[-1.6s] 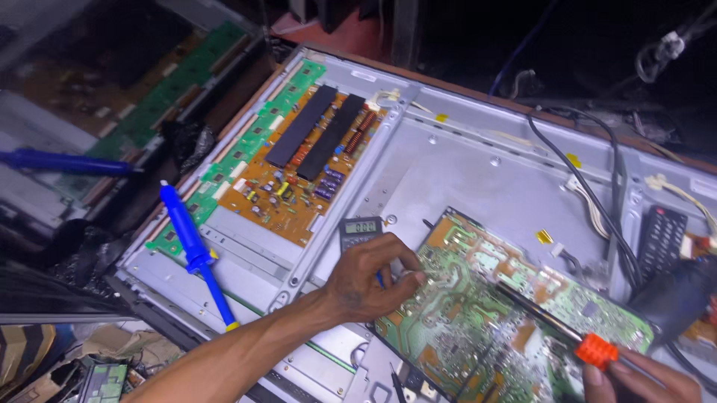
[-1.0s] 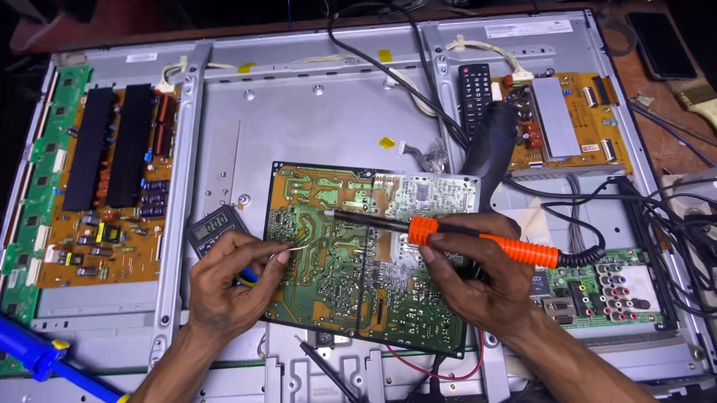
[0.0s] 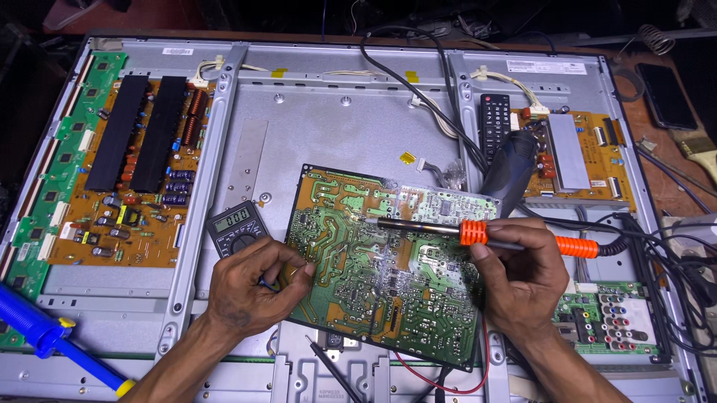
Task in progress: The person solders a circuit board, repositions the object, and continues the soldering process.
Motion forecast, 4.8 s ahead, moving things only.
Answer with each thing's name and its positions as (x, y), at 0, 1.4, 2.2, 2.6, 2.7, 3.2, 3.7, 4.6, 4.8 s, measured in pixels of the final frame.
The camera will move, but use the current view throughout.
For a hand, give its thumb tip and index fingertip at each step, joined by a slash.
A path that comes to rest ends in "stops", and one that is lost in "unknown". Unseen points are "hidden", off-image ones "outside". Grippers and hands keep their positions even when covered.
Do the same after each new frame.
orange-handled soldering iron: (482, 234) (515, 245) stops
thin silver solder wire: (320, 259) (374, 269) stops
left hand: (309, 267)/(301, 269) (360, 273)/(350, 280) (360, 270)/(350, 277) (360, 271)/(350, 277) (360, 271)/(350, 277) (361, 270)/(350, 275) (360, 270)/(348, 276) stops
right hand: (480, 247)/(499, 235) (520, 251)/(522, 245) (518, 252)/(522, 247) stops

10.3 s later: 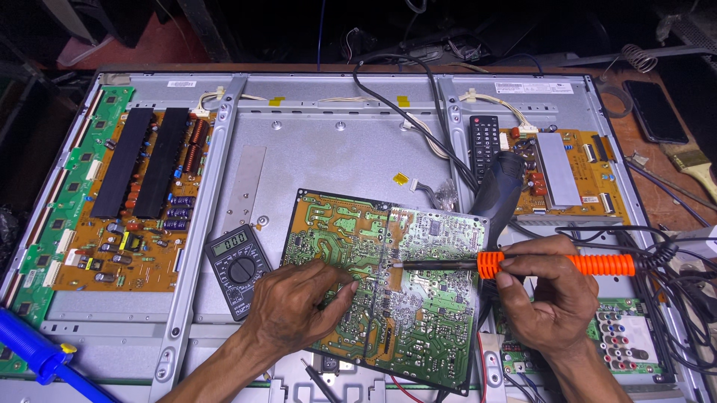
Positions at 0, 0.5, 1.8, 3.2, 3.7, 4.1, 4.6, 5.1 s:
orange-handled soldering iron: (502, 265) (501, 266) (489, 250) (471, 259) (472, 257) (479, 257) (469, 265) (459, 276)
thin silver solder wire: (366, 279) (348, 269) (319, 254) (313, 261) (319, 277) (321, 280) (331, 281) (329, 280)
left hand: (352, 281)/(345, 287) (328, 275)/(323, 283) (302, 255)/(289, 267) (298, 267)/(293, 272) (298, 285)/(288, 287) (295, 294)/(291, 294) (305, 291)/(303, 290) (308, 289)/(302, 288)
right hand: (505, 271)/(510, 268) (504, 272)/(509, 268) (487, 266)/(506, 249) (466, 275)/(483, 256) (473, 270)/(490, 253) (482, 270)/(497, 252) (468, 276)/(483, 262) (454, 286)/(469, 278)

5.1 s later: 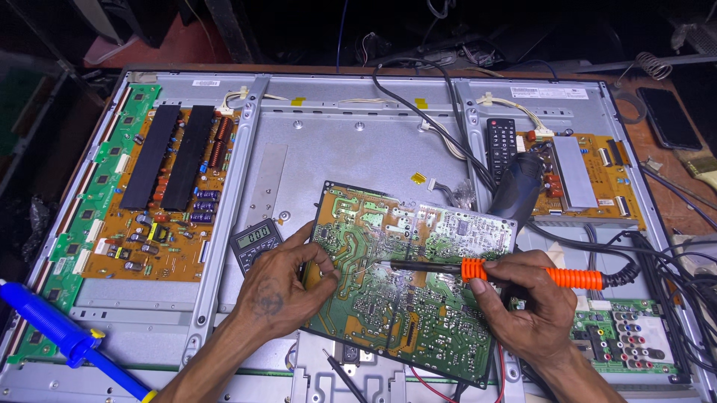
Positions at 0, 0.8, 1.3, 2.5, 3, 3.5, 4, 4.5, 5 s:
orange-handled soldering iron: (482, 270) (480, 271) (483, 270) (469, 272) stops
left hand: (333, 280)/(327, 279) (331, 280)/(325, 279) (318, 279)/(311, 279) (321, 275)/(318, 278) stops
right hand: (477, 280)/(492, 272) (476, 280)/(491, 271) (479, 280)/(494, 270) (464, 283)/(479, 275) (461, 284)/(475, 276) (461, 285)/(475, 276) (461, 288)/(477, 282) stops

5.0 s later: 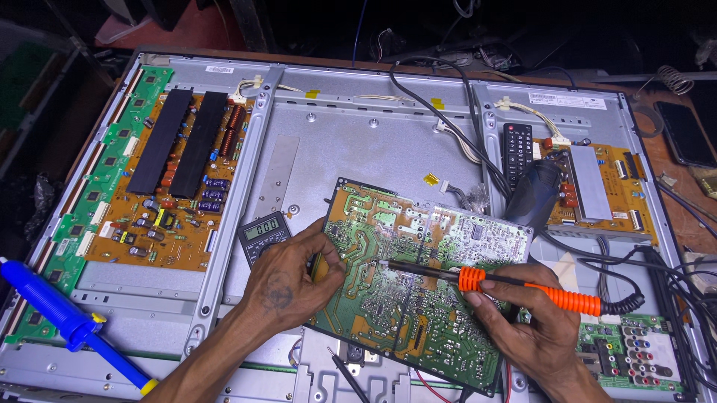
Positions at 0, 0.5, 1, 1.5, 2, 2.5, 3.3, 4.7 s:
orange-handled soldering iron: (481, 282) (480, 281) (479, 283) (479, 283) (519, 258) (508, 236) (533, 237) (498, 257)
green and brown circuit board: (413, 282) (412, 282) (412, 283) (411, 283) (410, 285) (409, 292) (415, 296) (416, 317)
thin silver solder wire: (357, 266) (359, 265) (355, 262) (352, 255) (347, 242) (359, 224) (355, 256) hidden
left hand: (337, 273)/(333, 273) (338, 271)/(333, 272) (332, 270)/(328, 270) (329, 263)/(321, 263) (329, 247)/(326, 248) (345, 222)/(344, 224) (343, 248)/(335, 248) (324, 243)/(315, 246)
right hand: (472, 295)/(491, 289) (473, 294)/(491, 289) (471, 296)/(487, 292) (471, 295)/(486, 291) (516, 275)/(534, 264) (508, 242)/(525, 229) (538, 247)/(560, 241) (494, 265)/(511, 257)

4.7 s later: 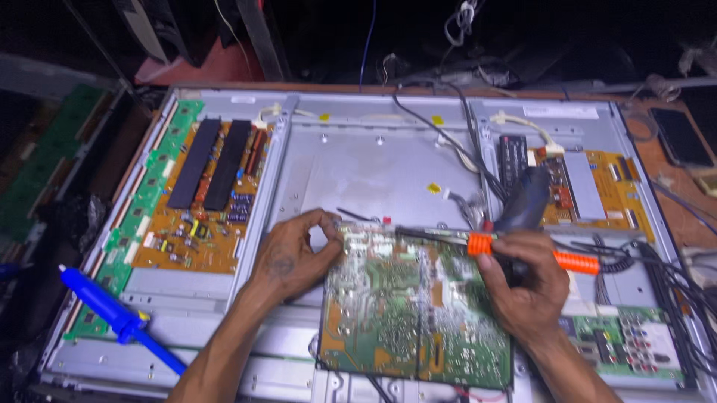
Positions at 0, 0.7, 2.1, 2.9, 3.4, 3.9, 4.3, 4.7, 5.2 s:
orange-handled soldering iron: (487, 246) (493, 256) (480, 258) (479, 257) (476, 253) (472, 253) stops
green and brown circuit board: (417, 300) (426, 304) (403, 305) (406, 303) (406, 305) stops
left hand: (336, 239)/(328, 242) (345, 233)/(338, 235) (343, 275)/(343, 268) (346, 278)/(344, 271) (348, 278)/(344, 270) (350, 270)/(342, 271) (353, 275)/(345, 275) stops
right hand: (484, 253)/(498, 245) (480, 266)/(489, 261) (483, 261)/(493, 257) (480, 258)/(490, 254) (477, 253)/(486, 249) (471, 253)/(479, 243) stops

